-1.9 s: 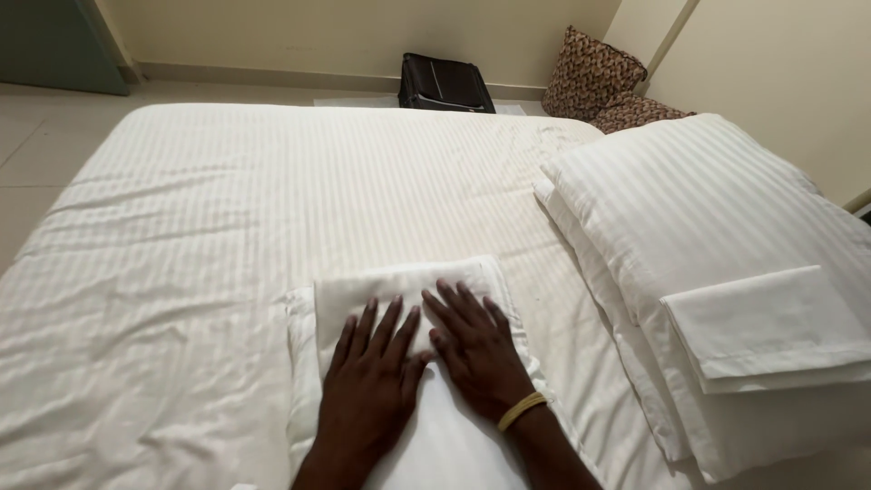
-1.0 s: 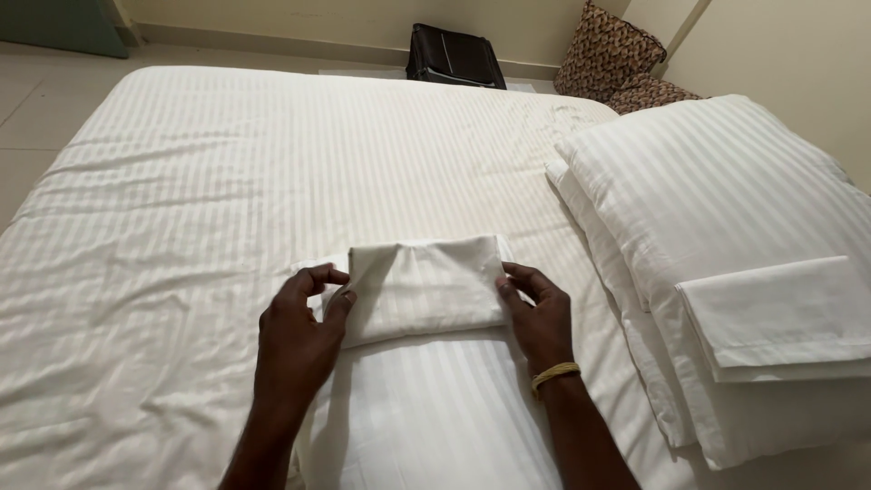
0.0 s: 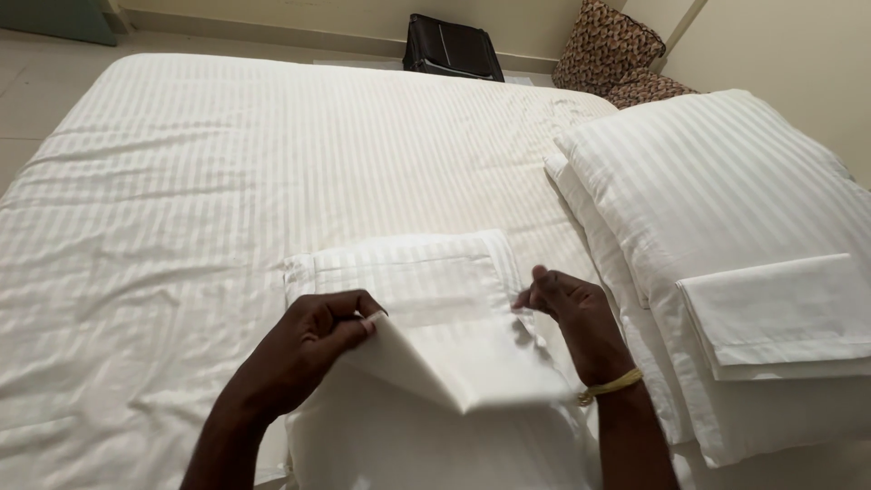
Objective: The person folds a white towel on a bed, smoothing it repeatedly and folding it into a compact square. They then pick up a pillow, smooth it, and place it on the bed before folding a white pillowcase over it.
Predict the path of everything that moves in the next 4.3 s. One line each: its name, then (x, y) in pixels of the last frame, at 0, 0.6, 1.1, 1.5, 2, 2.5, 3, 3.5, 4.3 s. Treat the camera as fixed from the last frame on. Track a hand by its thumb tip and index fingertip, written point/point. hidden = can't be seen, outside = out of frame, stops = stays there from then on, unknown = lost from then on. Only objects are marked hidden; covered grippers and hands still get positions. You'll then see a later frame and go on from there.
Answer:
white striped pillowcase: (435, 333) (423, 348) (426, 352) (415, 343) (428, 328) (420, 328) (399, 319) (388, 294) (400, 283)
left hand: (367, 321)/(376, 333) (358, 303)/(302, 289) (364, 308)/(341, 251) (328, 300)/(282, 262) (343, 310)/(323, 265) (351, 336)/(346, 287) (341, 337)/(327, 280) (300, 246)/(286, 233) (335, 302)/(344, 277)
right hand: (552, 268)/(531, 298) (481, 310)/(502, 277) (508, 379)/(491, 302) (510, 355)/(524, 296) (488, 321)/(508, 254) (480, 298)/(496, 249) (482, 304)/(483, 261) (318, 410)/(314, 310) (405, 329)/(373, 304)

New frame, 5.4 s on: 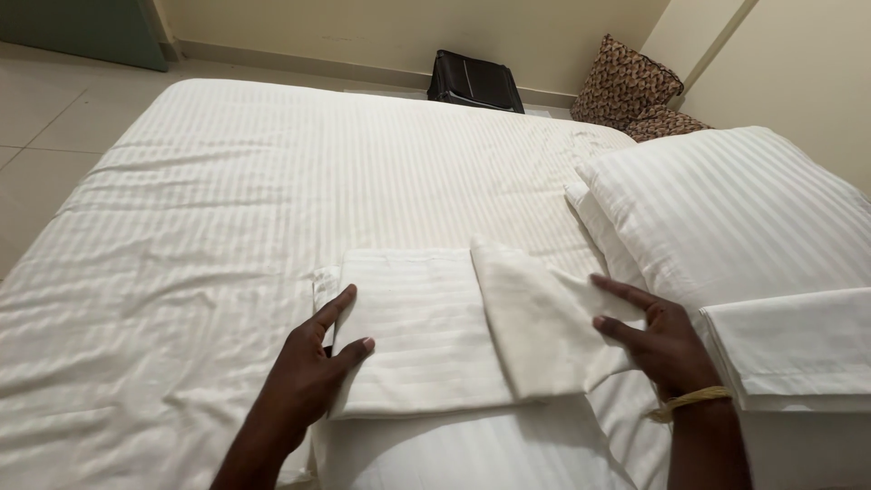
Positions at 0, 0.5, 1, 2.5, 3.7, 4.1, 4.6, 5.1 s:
white striped pillowcase: (463, 333) (474, 332) (451, 334) (435, 346) (379, 362) (374, 359) (377, 358) (369, 355)
left hand: (377, 340)/(352, 289) (371, 351)/(338, 292) (362, 365)/(324, 303) (362, 396)/(364, 328) (229, 371)/(199, 329) (201, 357)/(208, 288) (222, 329)/(190, 299) (183, 311)/(165, 306)
right hand: (593, 325)/(595, 290) (654, 328)/(669, 276) (615, 362)/(617, 313) (452, 343)/(439, 299) (522, 280)/(521, 267) (534, 281)/(533, 269) (540, 286)/(546, 276) (547, 287)/(556, 281)

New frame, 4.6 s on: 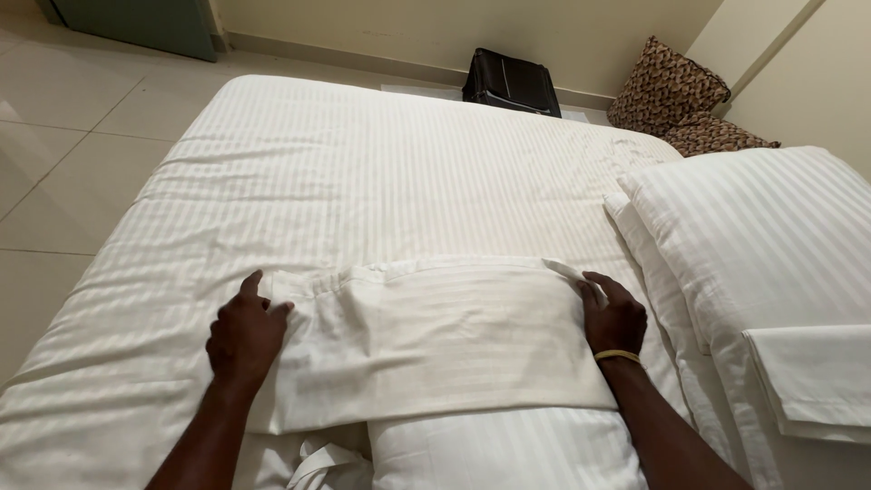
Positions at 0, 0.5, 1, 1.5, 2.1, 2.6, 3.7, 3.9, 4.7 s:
white striped pillowcase: (429, 343) (425, 339) (410, 336) (410, 334) (412, 340) (409, 337) (426, 340) (427, 344) (443, 398)
left hand: (292, 309)/(264, 280) (266, 290)/(252, 285) (224, 268)/(227, 268) (223, 265)/(226, 265) (232, 276)/(222, 281) (200, 251)/(210, 260) (231, 307)/(216, 344) (224, 311)/(219, 345) (155, 426)/(149, 448)
right hand: (583, 285)/(590, 276) (591, 286)/(600, 281) (597, 283)/(610, 278) (605, 286)/(614, 279) (620, 293)/(629, 289) (631, 288)/(632, 283) (650, 293)/(654, 287) (673, 291)/(678, 284) (736, 464)/(728, 426)

